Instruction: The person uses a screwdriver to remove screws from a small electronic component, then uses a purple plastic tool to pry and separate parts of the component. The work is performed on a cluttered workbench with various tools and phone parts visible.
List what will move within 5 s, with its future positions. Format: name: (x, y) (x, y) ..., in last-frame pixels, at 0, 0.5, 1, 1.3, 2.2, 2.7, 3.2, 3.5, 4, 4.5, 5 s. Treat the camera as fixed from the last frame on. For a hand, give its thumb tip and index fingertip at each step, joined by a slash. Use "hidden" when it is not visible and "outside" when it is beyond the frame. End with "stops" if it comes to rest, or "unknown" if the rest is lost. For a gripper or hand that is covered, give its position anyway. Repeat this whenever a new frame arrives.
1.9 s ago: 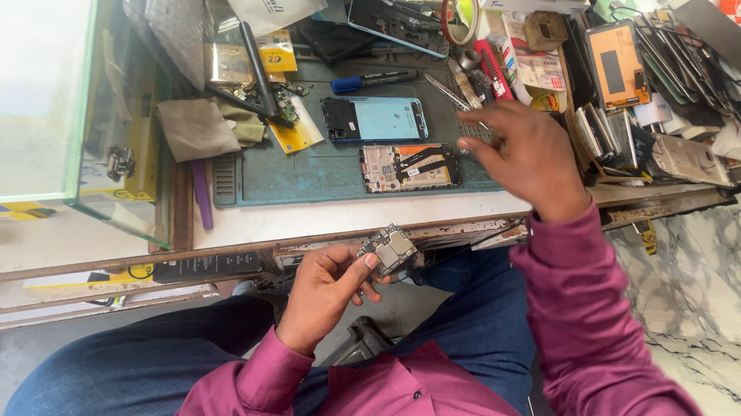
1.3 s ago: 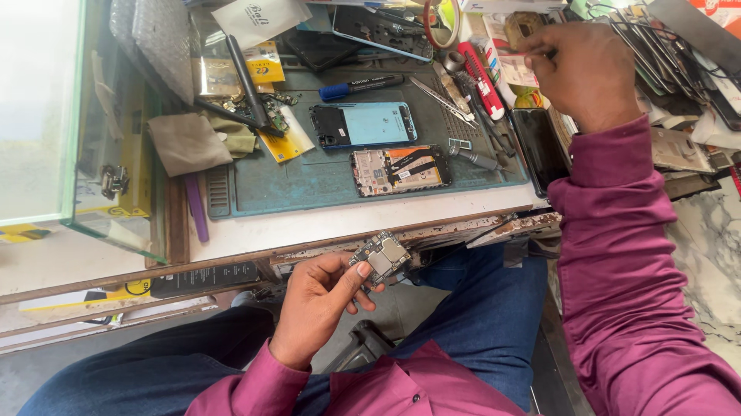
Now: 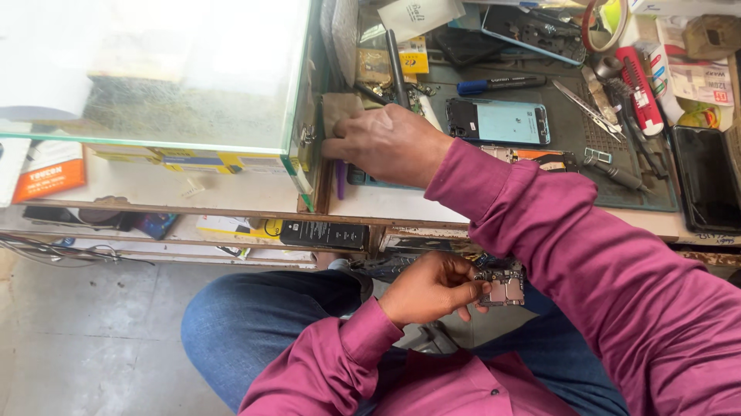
phone circuit board: (500, 285) (514, 268) (520, 235) (529, 235) (510, 221) (513, 225) (507, 222) stops
purple plastic brush: (340, 177) (414, 49) (568, 136) (670, 193) (611, 207) (589, 210) (587, 210) (584, 214) (571, 225) (618, 199) (655, 192)
grey-beige cleaning cloth: (342, 112) (406, 96) stops
left hand: (484, 289)/(487, 296) (498, 270)/(497, 281) (497, 239)/(501, 246) (511, 241)/(521, 248) (495, 230)/(507, 236) (496, 235)/(507, 245) (492, 233)/(500, 246) (493, 234)/(500, 248) (496, 234)/(502, 247) stops
right hand: (354, 150)/(336, 148) (435, 38)/(404, 45) (521, 108)/(511, 99) (675, 205)/(671, 198) (615, 218)/(584, 202) (586, 219)/(558, 219) (576, 216)/(553, 213) (579, 221)/(551, 215) (569, 229)/(543, 225) (615, 209)/(583, 199) (643, 194)/(637, 180)

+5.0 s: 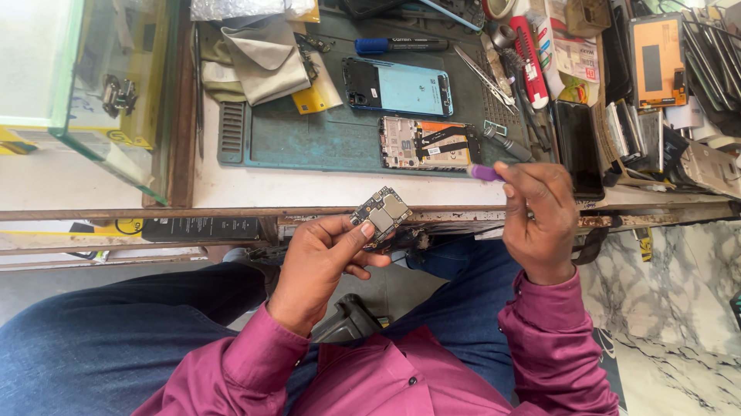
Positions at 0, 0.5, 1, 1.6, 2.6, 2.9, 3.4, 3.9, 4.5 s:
phone circuit board: (382, 213) (383, 215) (387, 218) (386, 218) (394, 221) (393, 216) (416, 203) (449, 113) (437, 98)
purple plastic brush: (515, 179) (470, 206) (450, 223) (450, 220) (464, 216) (466, 209) (493, 205) (547, 122) (542, 94)
left hand: (368, 227)/(380, 234) (368, 230)/(379, 237) (372, 234)/(382, 243) (370, 233)/(380, 241) (377, 237)/(387, 244) (376, 233)/(384, 244) (400, 217)/(405, 230) (437, 127)/(433, 148) (419, 110)/(422, 128)
right hand: (506, 180)/(501, 166) (431, 223)/(429, 214) (429, 234)/(414, 236) (427, 231)/(415, 233) (428, 231)/(422, 233) (435, 228)/(422, 226) (465, 212)/(454, 218) (498, 137)/(485, 133) (495, 113)/(492, 101)

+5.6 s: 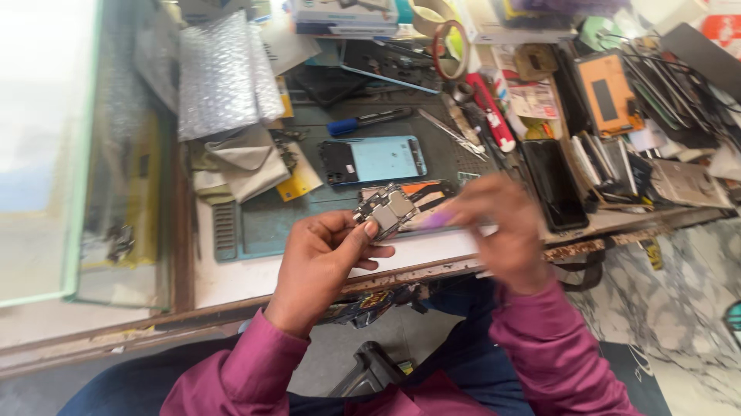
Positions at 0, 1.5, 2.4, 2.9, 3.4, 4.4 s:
phone circuit board: (387, 209) (395, 253) (394, 270) (387, 273) (387, 272) (396, 269)
purple plastic brush: (475, 205) (475, 267) (455, 234) (435, 251) (437, 252) (471, 218)
left hand: (373, 226)/(382, 234) (404, 295)/(394, 215) (402, 305)/(402, 239) (395, 303)/(401, 246) (396, 305)/(401, 247) (399, 305)/(399, 235)
right hand: (450, 212)/(441, 208) (435, 249)/(428, 256) (428, 256)/(419, 244) (421, 252)/(403, 269) (419, 261)/(407, 273) (448, 232)/(447, 223)

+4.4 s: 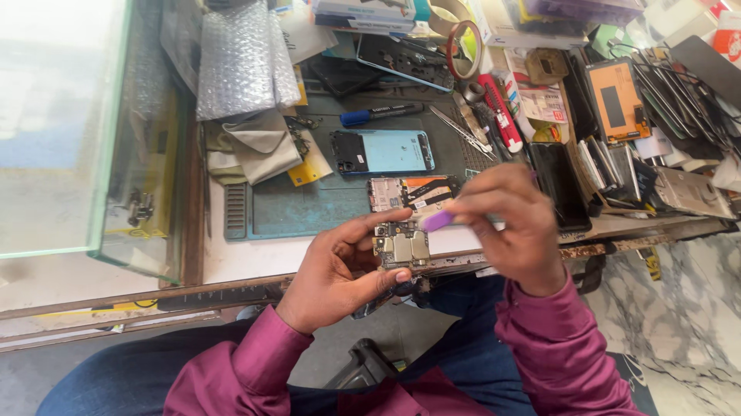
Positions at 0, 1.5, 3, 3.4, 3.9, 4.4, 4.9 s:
purple plastic brush: (477, 199) (464, 208) (465, 218) (465, 212) (468, 212) (466, 211) (473, 202)
left hand: (404, 278)/(407, 214) (415, 285)/(422, 227) (417, 277)/(418, 224) stops
right hand: (453, 212)/(454, 202) (434, 234)/(434, 240) (438, 245)/(434, 243) (440, 235)/(436, 234) (443, 239)/(437, 239) (442, 231)/(433, 233) (449, 224)/(441, 226)

